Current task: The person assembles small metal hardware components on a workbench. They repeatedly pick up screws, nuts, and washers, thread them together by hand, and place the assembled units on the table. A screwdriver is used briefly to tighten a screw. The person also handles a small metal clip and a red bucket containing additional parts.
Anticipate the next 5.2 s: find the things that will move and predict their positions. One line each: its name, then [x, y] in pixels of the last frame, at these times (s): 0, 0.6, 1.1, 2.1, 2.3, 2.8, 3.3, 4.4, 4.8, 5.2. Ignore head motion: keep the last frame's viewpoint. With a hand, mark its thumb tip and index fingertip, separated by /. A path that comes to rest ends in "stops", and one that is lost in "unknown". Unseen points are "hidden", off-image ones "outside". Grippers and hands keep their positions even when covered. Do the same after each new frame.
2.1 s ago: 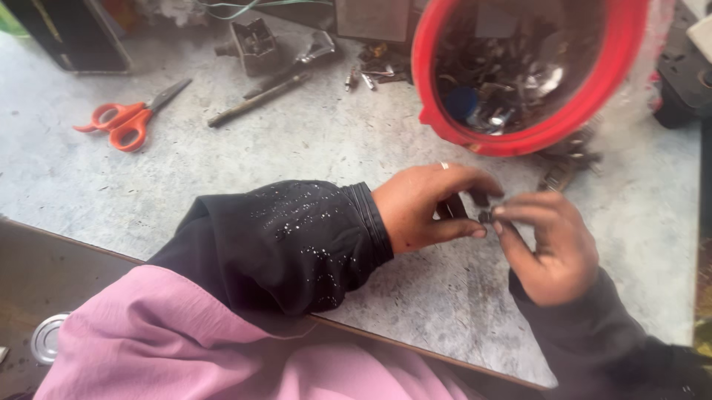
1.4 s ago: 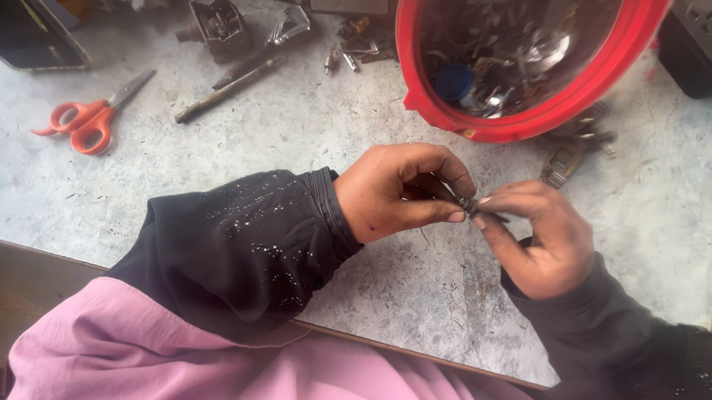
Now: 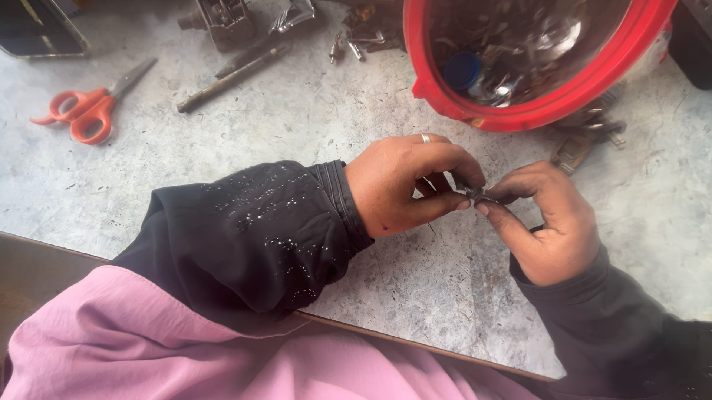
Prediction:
long metal screw: [476, 197] [477, 202] [476, 201] [463, 187] [463, 190] [465, 198] [459, 202] [466, 195] [454, 176] [437, 169]
left hand: [456, 203]/[480, 178] [460, 203]/[467, 185] [461, 213]/[453, 195] [445, 190]/[441, 178] [450, 199]/[442, 186] [450, 203]/[440, 193] [440, 205]/[433, 193] [456, 190]/[438, 182] [441, 177]/[436, 162] [418, 167]/[430, 155]
right hand: [485, 208]/[498, 197] [467, 221]/[485, 179] [477, 215]/[486, 193] [469, 214]/[482, 181] [464, 216]/[480, 178] [469, 216]/[472, 177] [469, 218]/[470, 197] [476, 211]/[480, 192] [480, 206]/[482, 186] [478, 206]/[481, 185]

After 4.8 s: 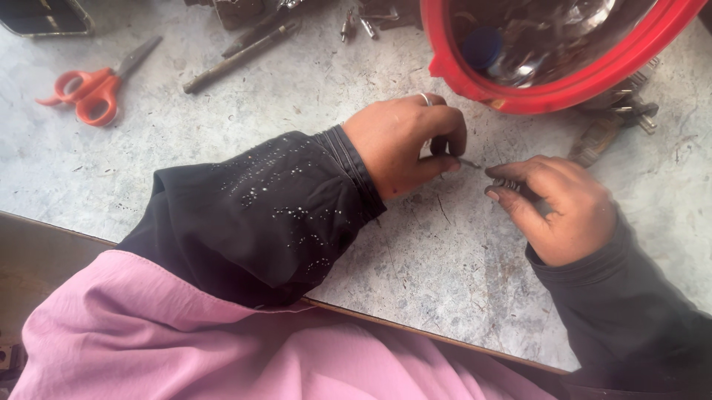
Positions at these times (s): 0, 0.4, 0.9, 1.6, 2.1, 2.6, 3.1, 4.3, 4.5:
long metal screw: [467, 163] [451, 156] hidden hidden [455, 156] stops
left hand: [453, 164]/[449, 148] [430, 154]/[442, 141] [453, 179]/[461, 160] [460, 195]/[471, 178] [439, 181]/[448, 170] [438, 190]/[441, 187] [446, 176]/[438, 168] [460, 194]/[465, 184] [482, 207]/[486, 188]
right hand: [493, 194]/[497, 174] [492, 195]/[495, 173] [483, 207]/[482, 184] [479, 220]/[491, 178] [484, 215]/[473, 192] [473, 229]/[462, 209] [465, 234]/[454, 214] [517, 184]/[509, 173] [511, 200]/[511, 184]

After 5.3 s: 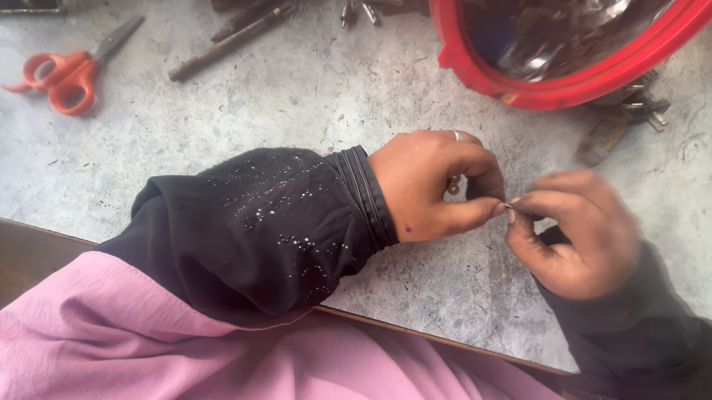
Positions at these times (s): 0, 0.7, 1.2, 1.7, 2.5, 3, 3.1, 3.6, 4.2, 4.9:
silver washer: [508, 206] [516, 200] [521, 204] [529, 194] [495, 195] [495, 195] [495, 195] [495, 195] hidden hidden
left hand: [494, 210]/[490, 197] [507, 203]/[505, 191] [511, 198]/[504, 198] [507, 198]/[507, 185] outside outside outside outside outside outside
right hand: [515, 212]/[527, 198] [515, 205]/[534, 194] [520, 205]/[541, 193] [534, 197]/[545, 192] [510, 198]/[520, 173] [498, 192]/[503, 168] [498, 192]/[504, 167] [494, 196]/[495, 173] [489, 197]/[492, 175] [484, 198]/[487, 176]

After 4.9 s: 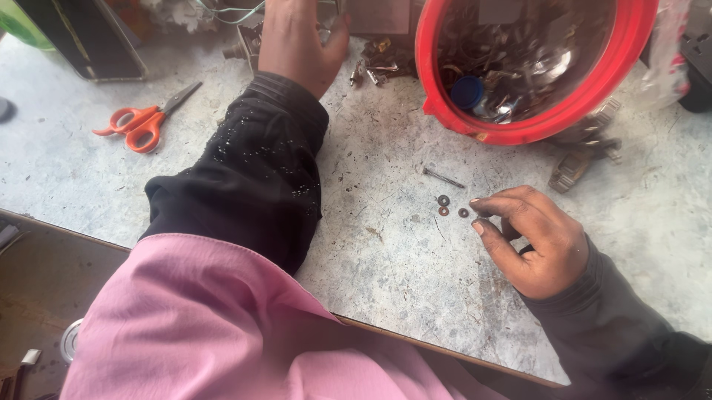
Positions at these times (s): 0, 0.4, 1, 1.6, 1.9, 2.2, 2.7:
round metal clip part: hidden hidden hidden [495, 201] [501, 222] [513, 213] [512, 217]
left hand: [343, 16]/outside [358, 28]/outside [359, 7]/outside [481, 185]/[487, 186] [492, 211]/[497, 214] [496, 226]/[501, 206] [496, 227]/[502, 212]
right hand: [479, 226]/[480, 205] [481, 225]/[480, 205] [479, 225]/[478, 204] [476, 247]/[536, 189] [479, 252]/[517, 210] [505, 243]/[528, 200] [534, 233]/[531, 214]

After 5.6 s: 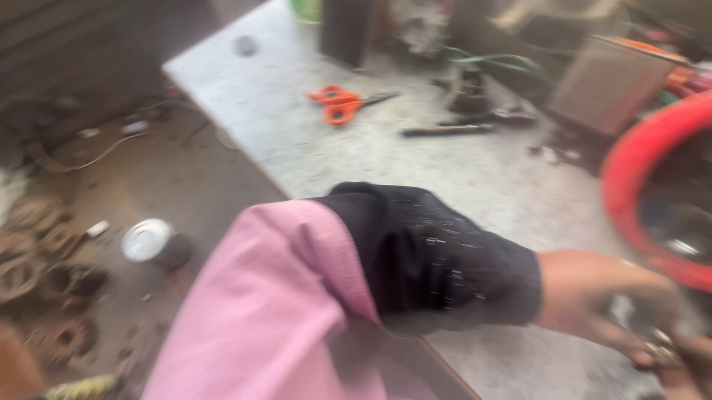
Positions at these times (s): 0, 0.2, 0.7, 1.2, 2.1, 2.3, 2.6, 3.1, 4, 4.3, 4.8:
round metal clip part: [659, 347] [640, 349] [597, 350] [597, 349] [602, 344] [602, 345] [588, 340] [569, 332] [555, 321] [549, 323] [549, 338]
left hand: [645, 366]/[673, 330] [624, 367]/[651, 331] [595, 376]/[641, 332] [600, 374]/[643, 340] [607, 332]/[635, 329] [609, 340]/[625, 333] [604, 344]/[613, 332] [576, 360]/[612, 323] [557, 346]/[606, 317] [551, 349]/[590, 317] [550, 359]/[573, 336]
right hand: [665, 344]/[674, 330] [656, 361]/[667, 344] [610, 364]/[613, 339] [609, 365]/[614, 341] [596, 367]/[610, 359] [588, 360]/[607, 353] [568, 361]/[599, 345] [579, 353]/[591, 344] [572, 343]/[582, 337] [565, 345]/[583, 342] [554, 366]/[581, 356]

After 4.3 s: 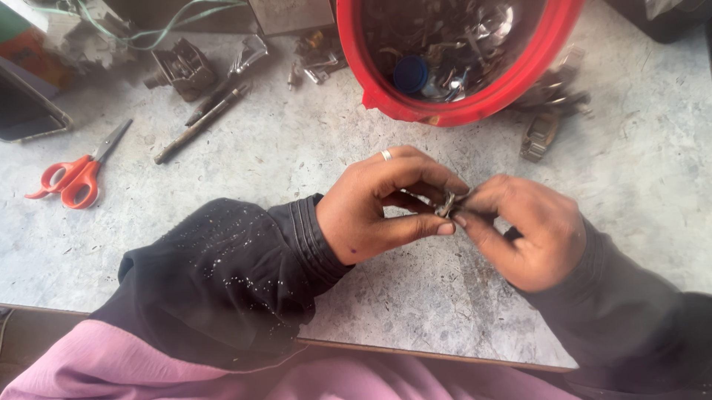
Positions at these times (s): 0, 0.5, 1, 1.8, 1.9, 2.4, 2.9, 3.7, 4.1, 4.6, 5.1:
round metal clip part: [448, 204] [455, 216] [454, 204] [460, 209] [461, 208] [455, 203] [462, 201] [379, 150] [426, 180] stops
left hand: [446, 237]/[458, 187] [449, 247]/[461, 208] [446, 227]/[457, 193] [455, 240]/[466, 192] [456, 238]/[467, 183] [457, 239]/[449, 183] [446, 212]/[457, 187] [379, 143]/[389, 127] [410, 148]/[414, 95] [422, 114]/[392, 55] [404, 102]/[402, 74]
right hand: [463, 217]/[471, 207] [469, 239]/[475, 220] [459, 230]/[468, 200] [477, 222]/[474, 196] [476, 223]/[479, 196] [475, 217]/[483, 199] [465, 217]/[469, 205] [542, 147]/[499, 117] [486, 175]/[461, 141] [455, 186]/[435, 150] [455, 171]/[446, 133]

